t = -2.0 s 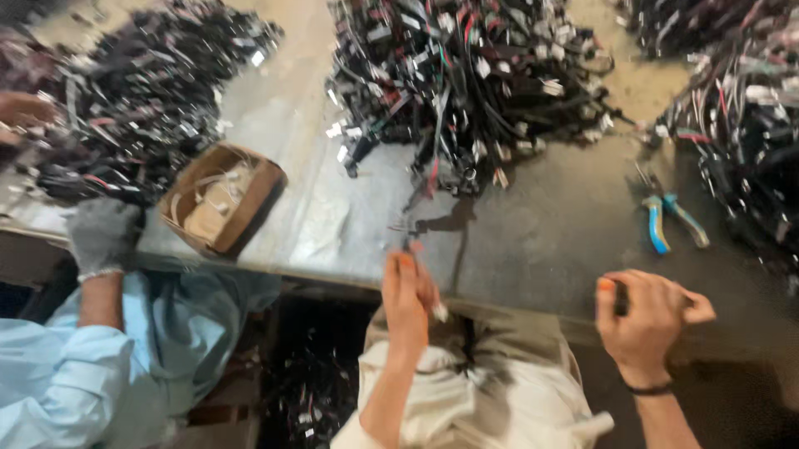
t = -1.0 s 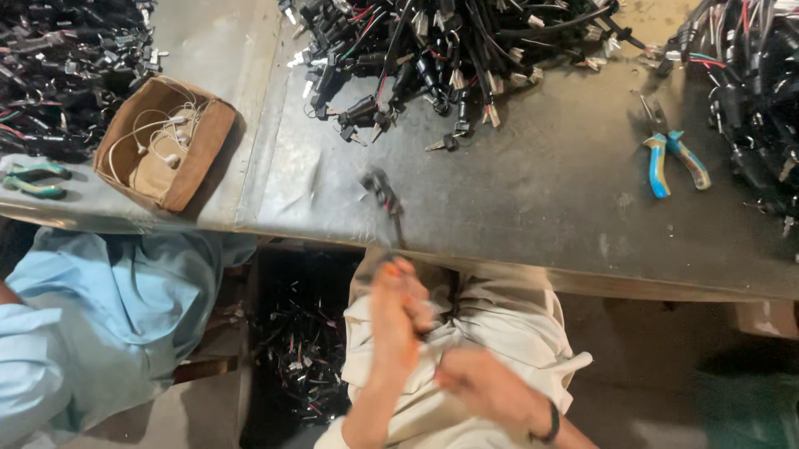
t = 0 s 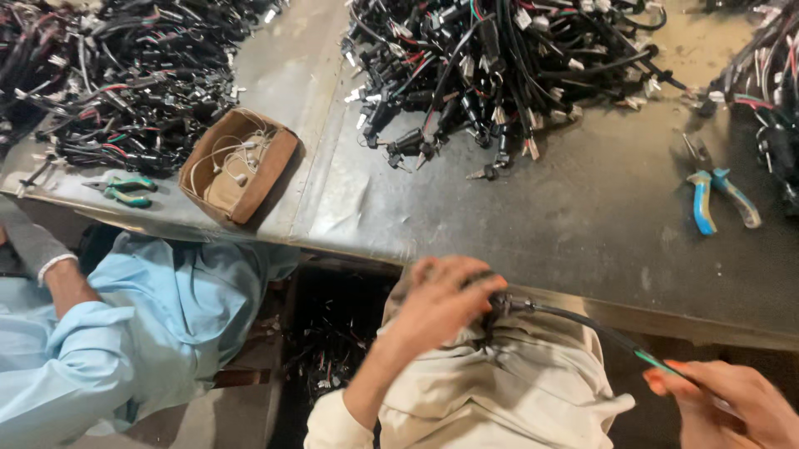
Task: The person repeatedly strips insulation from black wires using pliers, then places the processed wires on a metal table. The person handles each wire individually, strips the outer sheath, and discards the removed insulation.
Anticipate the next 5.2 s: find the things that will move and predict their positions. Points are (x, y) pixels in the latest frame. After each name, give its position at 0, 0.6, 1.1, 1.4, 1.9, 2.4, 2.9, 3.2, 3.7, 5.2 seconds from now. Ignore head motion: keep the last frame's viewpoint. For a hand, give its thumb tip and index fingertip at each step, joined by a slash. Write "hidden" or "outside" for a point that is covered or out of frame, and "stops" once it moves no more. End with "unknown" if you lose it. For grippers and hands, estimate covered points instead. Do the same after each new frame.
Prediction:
blue and yellow pliers: (710, 182) (710, 182) (710, 182) (710, 182) (710, 182) (710, 182) (710, 182) (710, 182) (724, 186) (525, 362)
black wire with ignition switch: (589, 324) (568, 368) (585, 354) (588, 361) (585, 365) (569, 398) (593, 286) (618, 349) (600, 307) (533, 269)
left hand: (470, 298)/(482, 280) (538, 378)/(552, 347) (509, 357)/(506, 333) (524, 377)/(522, 352) (518, 384)/(522, 385) (515, 384)/(510, 360) (524, 353)/(542, 343) (525, 370)/(527, 335) (501, 342)/(492, 314) (488, 343)/(476, 319)
right hand: (660, 367)/(664, 356) (625, 396)/(620, 377) (635, 377)/(638, 352) (550, 364)/(546, 357) (540, 385)/(534, 363) (548, 396)/(532, 375) (542, 363)/(537, 358) (544, 364)/(538, 352) (692, 207)/(729, 208) (516, 370)/(521, 346)

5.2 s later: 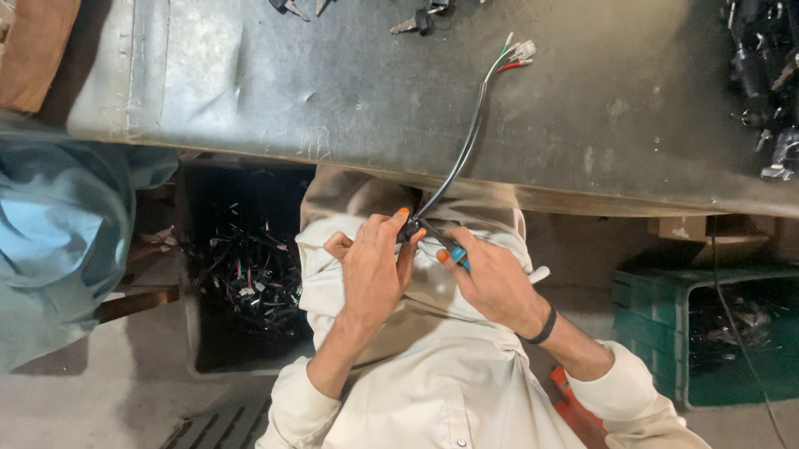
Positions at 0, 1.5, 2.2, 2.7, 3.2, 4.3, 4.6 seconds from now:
blue and yellow pliers: (454, 251) (458, 257) (465, 257) (467, 262) (482, 266) (667, 44) (667, 44)
black wire with ignition switch: (467, 150) (478, 163) (486, 163) (489, 167) (515, 225) hidden hidden
black wire with ignition switch: hidden hidden hidden hidden hidden outside (486, 120)
left hand: (417, 236)/(404, 212) (426, 243)/(413, 214) (428, 248)/(421, 218) (435, 252)/(424, 225) (449, 296)/(438, 269) outside (479, 208)/(477, 203)
right hand: (445, 258)/(450, 234) (447, 263)/(452, 240) (453, 259)/(460, 239) (452, 265)/(455, 241) (454, 255)/(475, 253) (593, 125)/(631, 104) (511, 197)/(520, 177)

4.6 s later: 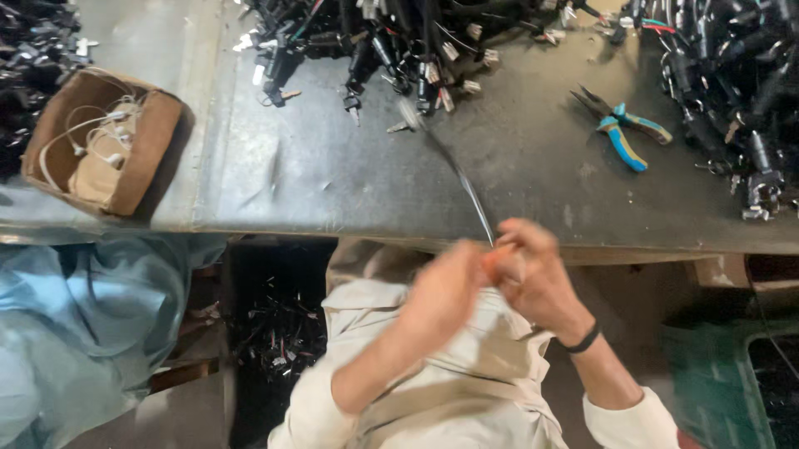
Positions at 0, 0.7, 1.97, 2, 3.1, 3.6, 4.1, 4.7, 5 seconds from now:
blue and yellow pliers: (617, 121) (617, 121) (617, 121) (617, 121) (617, 121) (617, 121) (617, 121) (610, 157) (466, 320)
black wire with ignition switch: (469, 193) (409, 277) (541, 313) (540, 312) (515, 333) (506, 294) (507, 286) (451, 193) (465, 210)
left hand: (471, 268)/(469, 263) (395, 235)/(397, 228) (474, 334)/(469, 292) (474, 337)/(472, 294) (461, 327)/(451, 308) (468, 310)/(460, 290) (466, 325)/(463, 286) (429, 283)/(411, 257) (431, 292)/(423, 270)
right hand: (503, 256)/(507, 238) (476, 333)/(501, 325) (575, 285)/(542, 274) (552, 290)/(530, 277) (484, 332)/(476, 317) (485, 316)/(474, 304) (485, 311)/(481, 304) (603, 181)/(622, 177) (478, 355)/(470, 321)

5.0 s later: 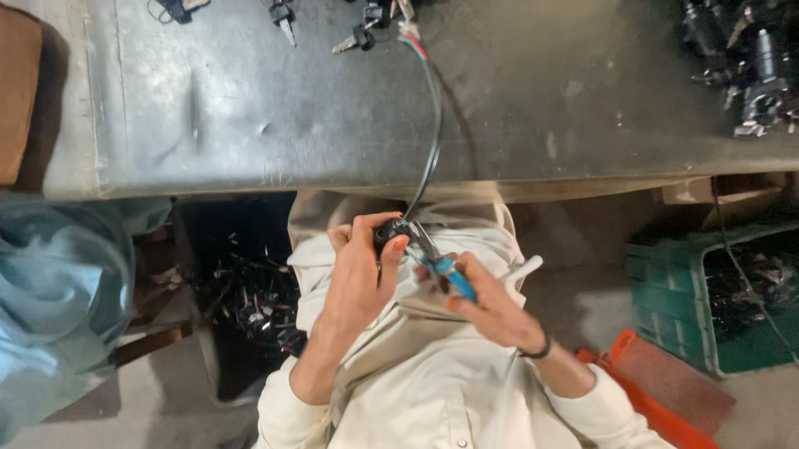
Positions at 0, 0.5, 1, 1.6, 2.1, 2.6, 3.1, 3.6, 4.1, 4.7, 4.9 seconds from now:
blue and yellow pliers: (442, 266) (526, 114) (530, 106) (530, 106) (522, 167) (430, 246) (442, 245) (434, 257) (437, 262) (455, 267) (461, 268)
black wire with ignition switch: (434, 143) (426, 167) (467, 287) (502, 274) (446, 133) (455, 174) (458, 185) (440, 161) (443, 165) (485, 215) (491, 246)
left hand: (402, 241)/(392, 217) (391, 257)/(369, 230) (430, 310)/(415, 270) (432, 301)/(419, 268) (392, 228)/(369, 202) (396, 250)/(385, 226) (406, 261)/(395, 241) (403, 250)/(382, 230) (399, 256)/(388, 237) (427, 299)/(411, 273) (433, 314)/(417, 288)
right hand: (456, 299)/(446, 265) (503, 193)/(533, 146) (469, 292)/(449, 285) (456, 291)/(443, 286) (527, 192)/(543, 178) (445, 273)/(445, 251) (441, 254)/(435, 227) (431, 267)/(432, 241) (437, 272)/(435, 251) (449, 273)/(440, 250) (443, 269)/(450, 252)

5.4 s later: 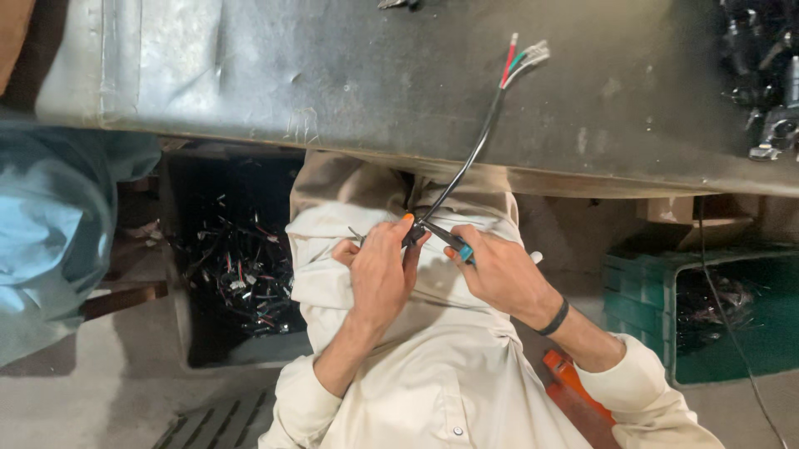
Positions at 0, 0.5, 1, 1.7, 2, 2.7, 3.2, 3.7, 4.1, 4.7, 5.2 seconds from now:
blue and yellow pliers: (458, 246) (535, 139) (627, 11) (627, 11) (627, 11) (627, 11) (627, 11) (627, 11) (627, 11) (627, 11) (582, 135)
black wire with ignition switch: hidden hidden outside (345, 186) (400, 177) (558, 213) (543, 185) (530, 259) (530, 245) (552, 183) (468, 126)
left hand: (418, 241)/(407, 220) outside outside (328, 158)/(357, 157) (420, 234)/(429, 194) (448, 229)/(427, 198) (439, 247)/(448, 240) (438, 251)/(428, 232) (456, 243)/(454, 221) (442, 211)/(447, 180) (419, 190)/(398, 159)
right hand: (457, 256)/(456, 234) (563, 108)/(606, 79) (574, 111)/(594, 104) (406, 290)/(419, 292) (465, 247)/(487, 260) (514, 244)/(519, 207) (466, 232)/(459, 217) (466, 261)/(456, 240) (464, 249)/(453, 237) (500, 190)/(499, 180) (575, 171)/(583, 162)

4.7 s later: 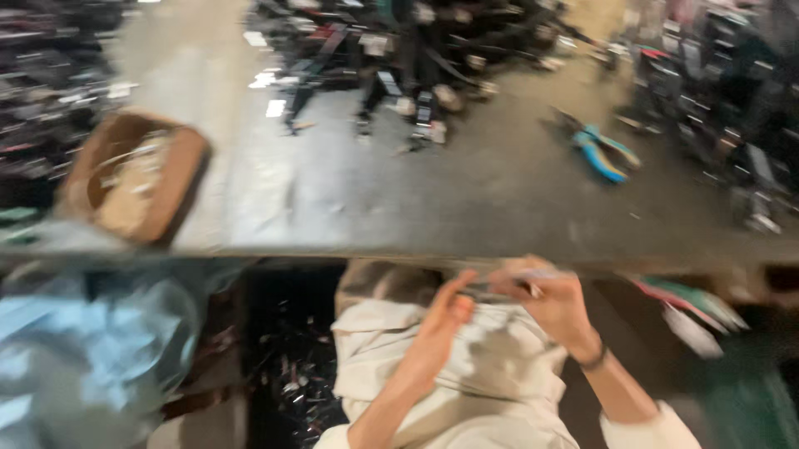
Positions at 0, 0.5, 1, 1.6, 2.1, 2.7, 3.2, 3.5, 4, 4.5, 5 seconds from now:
blue and yellow pliers: (591, 140) (584, 231) (479, 311) (486, 333) (481, 331) (484, 340) (498, 343) (508, 346) (522, 314) (587, 119) (587, 119)
black wire with ignition switch: (562, 276) (472, 237) (500, 268) (482, 250) (485, 253) (490, 254) (526, 288) (535, 305) (492, 235) hidden hidden
left hand: (464, 308)/(468, 280) (438, 291)/(419, 267) (444, 318)/(440, 303) (448, 319)/(431, 297) (447, 322)/(429, 298) (450, 326)/(436, 303) (465, 354)/(457, 330) (472, 373)/(464, 347) (474, 298)/(459, 277) (436, 10)/(412, 1) (423, 253)/(425, 240)
right hand: (517, 285)/(514, 276) (585, 263)/(591, 254) (494, 334)/(494, 310) (480, 343)/(478, 315) (474, 340)/(475, 316) (476, 347)/(479, 330) (495, 345)/(483, 320) (491, 341)/(506, 339) (517, 311)/(520, 291) (543, 204)/(575, 180) (460, 313)/(457, 310)

